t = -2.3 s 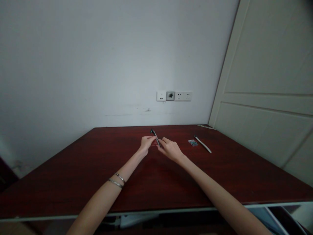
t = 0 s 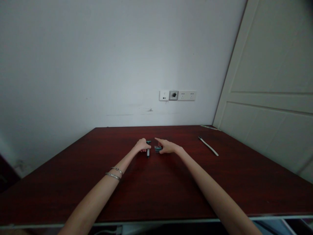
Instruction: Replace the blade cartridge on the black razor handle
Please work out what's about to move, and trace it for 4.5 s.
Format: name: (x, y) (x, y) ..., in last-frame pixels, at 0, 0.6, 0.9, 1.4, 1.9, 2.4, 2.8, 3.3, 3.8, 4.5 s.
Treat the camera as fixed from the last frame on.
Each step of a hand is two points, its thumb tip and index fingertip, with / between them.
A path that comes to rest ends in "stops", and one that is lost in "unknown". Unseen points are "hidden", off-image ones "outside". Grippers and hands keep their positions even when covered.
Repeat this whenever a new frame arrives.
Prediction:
white cleaning brush: (208, 146) (208, 146) (208, 146) (210, 146) (209, 147) (178, 149) (169, 152) (168, 154) (168, 158) (168, 158)
left hand: (150, 148)/(147, 151) (151, 147)/(148, 150) (149, 143)/(147, 147) (148, 144)/(147, 147) (147, 143)/(147, 147) (146, 143)/(146, 147) (145, 144)/(145, 148) (145, 144)/(146, 148) (142, 142)/(140, 141) (143, 143)/(141, 140)
right hand: (161, 153)/(155, 138) (161, 149)/(159, 136) (189, 139)/(187, 134) (207, 145)/(209, 144) (205, 145)/(206, 145) (178, 148)/(178, 146) (167, 150)/(169, 148) (166, 152)/(168, 152) (171, 142)/(172, 137) (171, 144)/(171, 140)

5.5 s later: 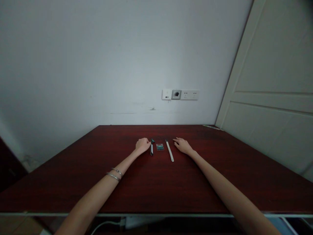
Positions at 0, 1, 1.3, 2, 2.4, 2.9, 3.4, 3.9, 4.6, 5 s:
black and silver razor handle: (152, 148) (156, 140) (161, 141) (164, 143) (163, 143) (165, 145) stops
black and green blade cartridge: (153, 140) (157, 131) (163, 133) (161, 132) (162, 131) (161, 134) (158, 136) (159, 136) (158, 139) (152, 140)
left hand: (150, 142)/(148, 144) (156, 141)/(154, 143) (161, 142)/(159, 146) (163, 143)/(161, 150) (149, 128)/(154, 131) (155, 129)/(163, 131) (155, 130)/(164, 131) (156, 131)/(165, 132) (156, 131)/(166, 133) (150, 131)/(159, 134)
right hand: (175, 143)/(173, 140) (171, 136)/(168, 135) (162, 137)/(159, 140) (162, 137)/(161, 140) (161, 136)/(162, 139) (163, 135)/(161, 142) (161, 137)/(160, 144) (161, 138)/(162, 145) (160, 138)/(162, 146) (163, 136)/(163, 144)

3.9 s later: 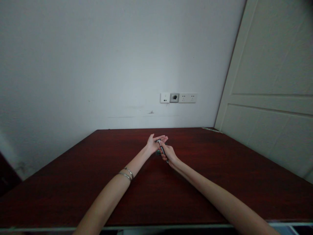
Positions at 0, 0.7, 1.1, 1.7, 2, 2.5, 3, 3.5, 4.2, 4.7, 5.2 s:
black and silver razor handle: (163, 151) (163, 152) (165, 150) (165, 150) (165, 149) (163, 143) (160, 143) (161, 145) (160, 142) stops
white cleaning brush: (171, 160) (171, 160) (171, 160) (171, 160) (171, 160) (171, 160) (171, 160) (169, 151) (177, 136) stops
black and green blade cartridge: (157, 141) (157, 144) (151, 144) (150, 150) (150, 150) hidden hidden hidden hidden hidden hidden
left hand: (155, 135)/(164, 136) (155, 135)/(165, 137) (149, 135)/(158, 138) (145, 135)/(152, 139) (145, 134)/(150, 136) (161, 148)/(162, 144) (164, 146)/(164, 146) (164, 148)/(163, 147) (161, 146)/(161, 145) stops
right hand: (160, 142)/(161, 149) (159, 142)/(161, 151) (162, 140)/(162, 148) (163, 140)/(161, 147) (164, 141)/(160, 144) (163, 139)/(164, 140) (168, 140)/(168, 139) (169, 151)/(167, 150) (178, 138)/(170, 131) stops

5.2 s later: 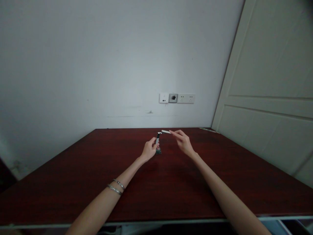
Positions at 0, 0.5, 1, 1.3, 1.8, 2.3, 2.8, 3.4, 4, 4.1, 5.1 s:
white cleaning brush: (174, 134) (173, 134) (174, 136) (174, 133) (173, 134) (174, 135) (175, 135) (173, 135) (171, 136) (172, 136) (163, 154)
left hand: (158, 144)/(159, 144) (158, 144)/(158, 143) (157, 143)/(157, 143) (161, 143)/(160, 144) (164, 142)/(162, 145) (163, 142)/(161, 144) (163, 141)/(161, 143) (157, 137)/(159, 143) (157, 141)/(157, 146) stops
right hand: (176, 137)/(169, 131) (176, 137)/(170, 131) (177, 138)/(169, 132) (177, 137)/(170, 129) (175, 138)/(167, 130) (175, 138)/(169, 131) (176, 138)/(170, 131) (171, 137)/(167, 131) (170, 139)/(165, 134) (171, 139)/(166, 134) (163, 146)/(164, 151)

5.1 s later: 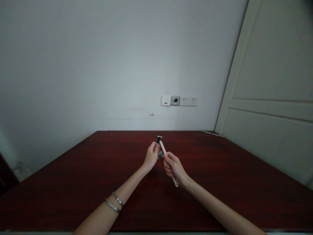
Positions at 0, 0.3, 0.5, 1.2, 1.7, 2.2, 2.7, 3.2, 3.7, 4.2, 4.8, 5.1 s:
white cleaning brush: (168, 162) (170, 156) (172, 157) (169, 158) (170, 157) (168, 161) (168, 160) (168, 158) (168, 162) (168, 159) (166, 162) (166, 156)

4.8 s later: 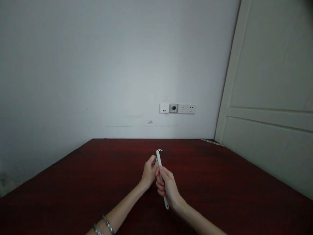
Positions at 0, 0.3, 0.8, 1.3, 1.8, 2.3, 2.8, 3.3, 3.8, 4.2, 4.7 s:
white cleaning brush: (162, 177) (162, 170) (164, 166) (169, 163) (166, 164) (167, 162) (169, 155) (168, 152) (168, 150) (168, 152) (172, 151)
left hand: (160, 161)/(157, 165) (158, 160)/(157, 163) (156, 159)/(156, 161) (157, 158)/(156, 163) (158, 159)/(158, 164) (159, 159)/(157, 166) (157, 158)/(155, 165) (156, 157)/(154, 165) stops
right hand: (160, 165)/(158, 174) (159, 164)/(158, 173) (163, 161)/(162, 171) (166, 158)/(164, 164) (164, 159)/(162, 166) (164, 160)/(164, 169) (167, 154)/(164, 153) (164, 151)/(160, 148) (164, 150)/(161, 148) (164, 151)/(161, 149) (169, 150)/(166, 147)

